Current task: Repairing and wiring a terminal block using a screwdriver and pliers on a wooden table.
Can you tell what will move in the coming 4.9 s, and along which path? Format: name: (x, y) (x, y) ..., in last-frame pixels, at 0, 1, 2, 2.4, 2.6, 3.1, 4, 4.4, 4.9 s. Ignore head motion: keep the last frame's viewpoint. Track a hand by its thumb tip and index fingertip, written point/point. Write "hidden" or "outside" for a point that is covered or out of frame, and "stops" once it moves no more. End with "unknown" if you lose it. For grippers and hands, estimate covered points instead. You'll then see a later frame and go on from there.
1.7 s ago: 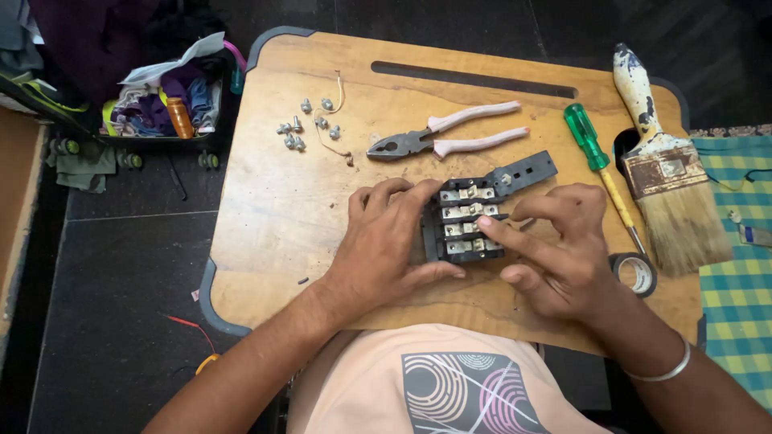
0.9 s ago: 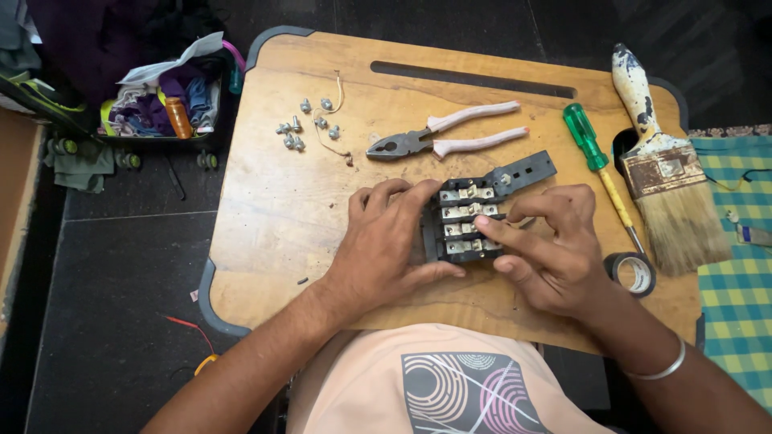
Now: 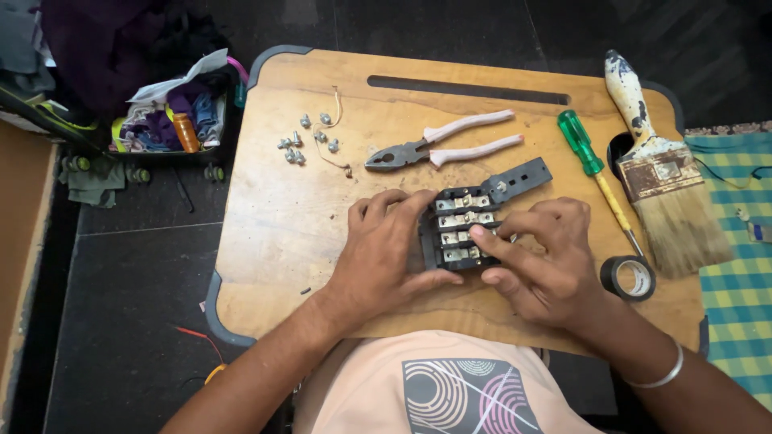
small silver screw: (305, 121) (305, 121) (305, 121) (302, 124) (301, 126) (335, 133) (411, 151) (502, 179) (493, 184)
left hand: (456, 287)/(431, 193) (455, 284)/(430, 194) (424, 223)/(397, 171) (298, 122)/(287, 115) (304, 136)/(293, 123) (304, 134)/(302, 127) (400, 154)/(397, 148) (482, 187)/(484, 178) (477, 173)/(486, 165)
right hand: (479, 275)/(476, 233) (478, 276)/(475, 231) (526, 251)/(525, 207) (550, 150)/(559, 146) (535, 164)/(546, 167) (533, 173)/(542, 171) (525, 182)/(530, 169) (503, 195)/(510, 182) (505, 190)/(509, 177)

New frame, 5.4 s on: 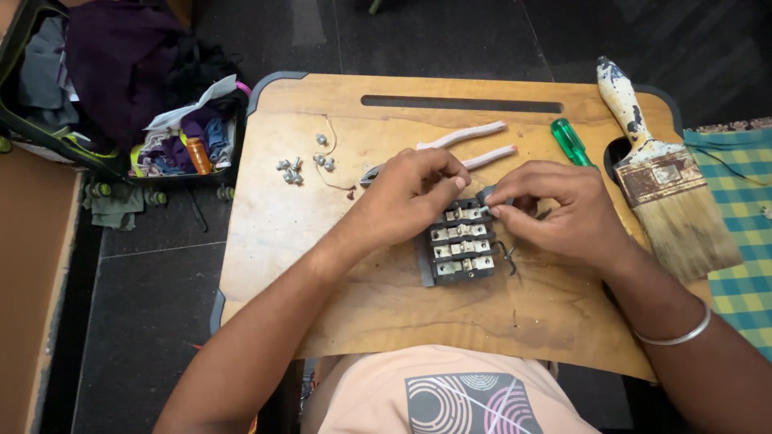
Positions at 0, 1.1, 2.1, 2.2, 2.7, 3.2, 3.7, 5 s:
green-handled screwdriver: (580, 160) (580, 160) (580, 160) (580, 160) (580, 160) (570, 148) (634, 137) (560, 97)
left hand: (463, 181)/(463, 184) (460, 192)/(469, 192) (459, 196)/(471, 192) (460, 198)/(471, 192) (459, 198)/(471, 191) (465, 197)/(476, 192) (450, 174)/(469, 174) (463, 193)/(477, 191)
right hand: (498, 211)/(492, 198) (486, 213)/(480, 197) (504, 203)/(497, 186) (506, 202)/(498, 185) (511, 204)/(498, 188) (571, 157)/(585, 126) (643, 106)/(656, 76) (584, 55)/outside

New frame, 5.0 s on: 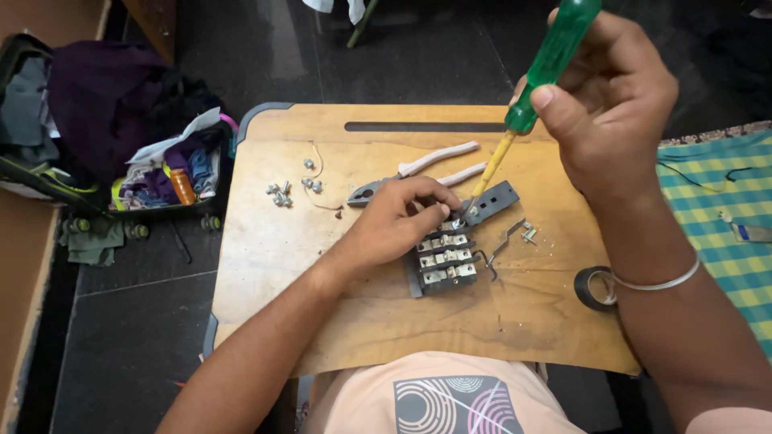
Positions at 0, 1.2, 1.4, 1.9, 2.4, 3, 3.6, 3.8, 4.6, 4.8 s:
green-handled screwdriver: (519, 121) (520, 139) (521, 147) (525, 151) (526, 140) (528, 144) (511, 150) (528, 151) (515, 149) (523, 154)
left hand: (444, 210)/(457, 207) (442, 214)/(455, 212) (448, 201)/(462, 189) (477, 201)/(486, 188) (475, 205)/(469, 190) (479, 208)/(479, 189) (472, 197)/(481, 193) (480, 207)/(491, 183) (482, 204)/(475, 187) (477, 204)/(484, 181)
right hand: (535, 85)/(558, 33) (527, 115)/(554, 55) (509, 145)/(562, 76) (507, 174)/(474, 129) (475, 168)/(470, 98) (493, 183)/(498, 117) (495, 167)/(479, 131) (500, 172)/(515, 137) (489, 172)/(523, 92) (509, 166)/(498, 113)

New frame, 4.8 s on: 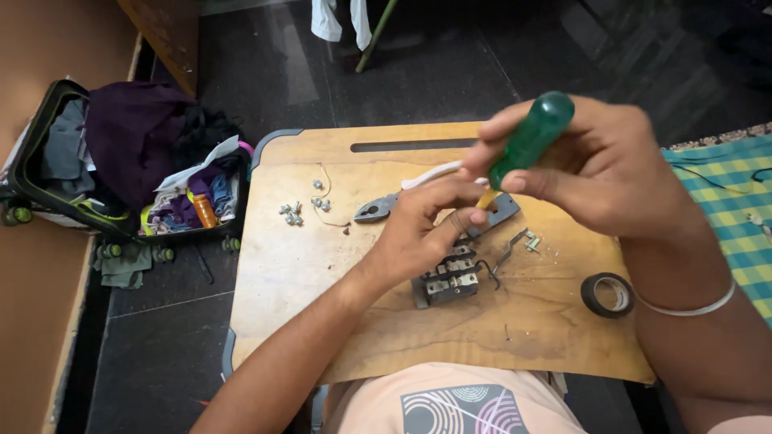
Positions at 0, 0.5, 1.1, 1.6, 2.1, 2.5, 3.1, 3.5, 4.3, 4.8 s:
green-handled screwdriver: (504, 172) (507, 175) (502, 162) (521, 157) (500, 165) (502, 169) (499, 165) (500, 168) (499, 173) (491, 173)
left hand: (482, 217)/(487, 195) (485, 222)/(495, 205) (486, 222)/(495, 186) (491, 220)/(493, 189) (484, 222)/(492, 189) (477, 211)/(490, 193) (483, 217)/(488, 183) (476, 211)/(488, 193) (483, 216)/(480, 200) (486, 220)/(473, 201)
right hand: (504, 180)/(490, 131) (505, 183)/(495, 141) (486, 181)/(520, 118) (482, 174)/(497, 136) (499, 174)/(514, 122) (499, 181)/(495, 137) (497, 182)/(513, 132) (501, 176)/(502, 124) (513, 182)/(481, 102) (505, 174)/(488, 132)

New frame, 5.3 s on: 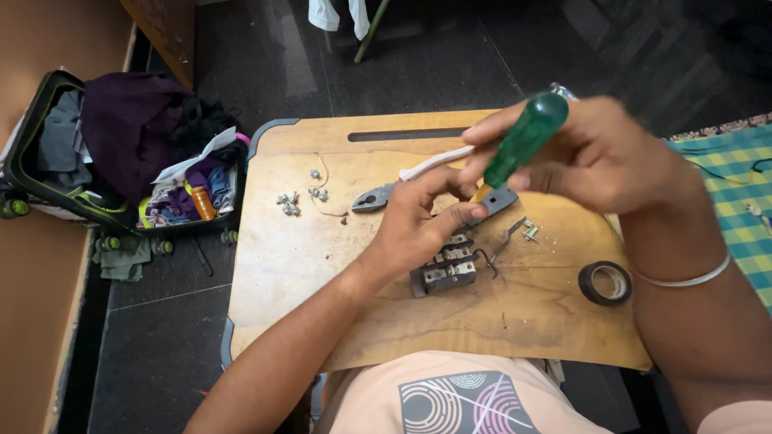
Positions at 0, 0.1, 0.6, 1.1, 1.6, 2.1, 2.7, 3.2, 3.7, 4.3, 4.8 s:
green-handled screwdriver: (499, 171) (498, 173) (490, 155) (543, 120) (540, 116) (542, 116) (539, 126) (540, 125) (542, 126) (537, 126) (535, 127)
small silver screw: (315, 174) (315, 174) (315, 174) (316, 173) (316, 173) (366, 192) (456, 228) (458, 227) (459, 227) hidden hidden
left hand: (483, 213)/(479, 195) (479, 213)/(475, 196) (471, 203)/(472, 174) (322, 149)/(314, 144) (317, 175)/(319, 167) (454, 225)/(454, 213) (470, 244)/(469, 236) (466, 245)/(467, 233) (473, 244)/(470, 229) (472, 237)/(467, 227) (464, 243)/(459, 233)
right hand: (512, 183)/(475, 143) (510, 188)/(474, 158) (482, 167)/(473, 137) (554, 113)/(542, 69) (544, 118)/(533, 74) (548, 109)/(542, 70) (539, 119)/(535, 83) (540, 120)/(535, 84) (541, 120)/(540, 84) (535, 122)/(534, 86) (533, 121)/(529, 87)

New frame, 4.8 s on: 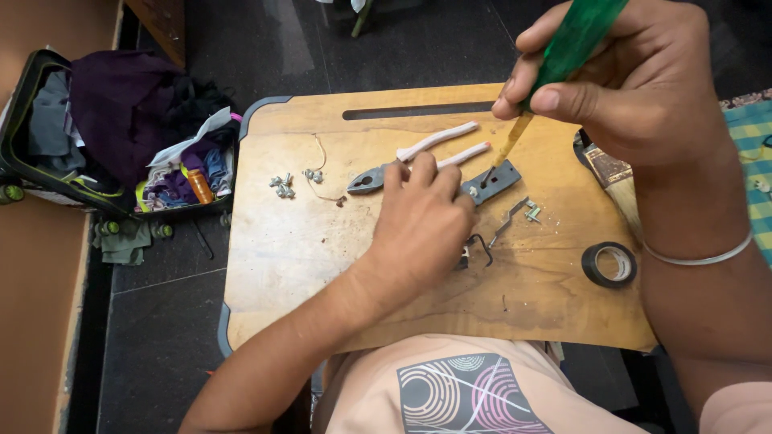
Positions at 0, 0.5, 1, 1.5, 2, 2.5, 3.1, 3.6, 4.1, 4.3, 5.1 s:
green-handled screwdriver: (537, 96) (537, 99) (534, 106) (529, 132) (518, 137) (506, 151) (500, 132) (508, 130) (498, 130) (491, 140) (494, 139)
left hand: (462, 223)/(457, 213) (462, 221)/(461, 208) (408, 148)/(405, 150) (388, 138)/(380, 144) (393, 141)/(386, 147) (415, 154)/(411, 153) (488, 214)/(488, 185) (482, 207)/(474, 184) (477, 208)/(478, 175) (474, 206)/(476, 186) (478, 208)/(488, 187)
right hand: (534, 89)/(531, 52) (534, 95)/(533, 56) (543, 100)/(543, 61) (537, 136)/(525, 100) (522, 143)/(513, 108) (505, 178)/(499, 118) (485, 140)/(479, 53) (500, 151)/(551, 61) (489, 146)/(524, 78) (490, 156)/(471, 53) (495, 148)/(504, 92)

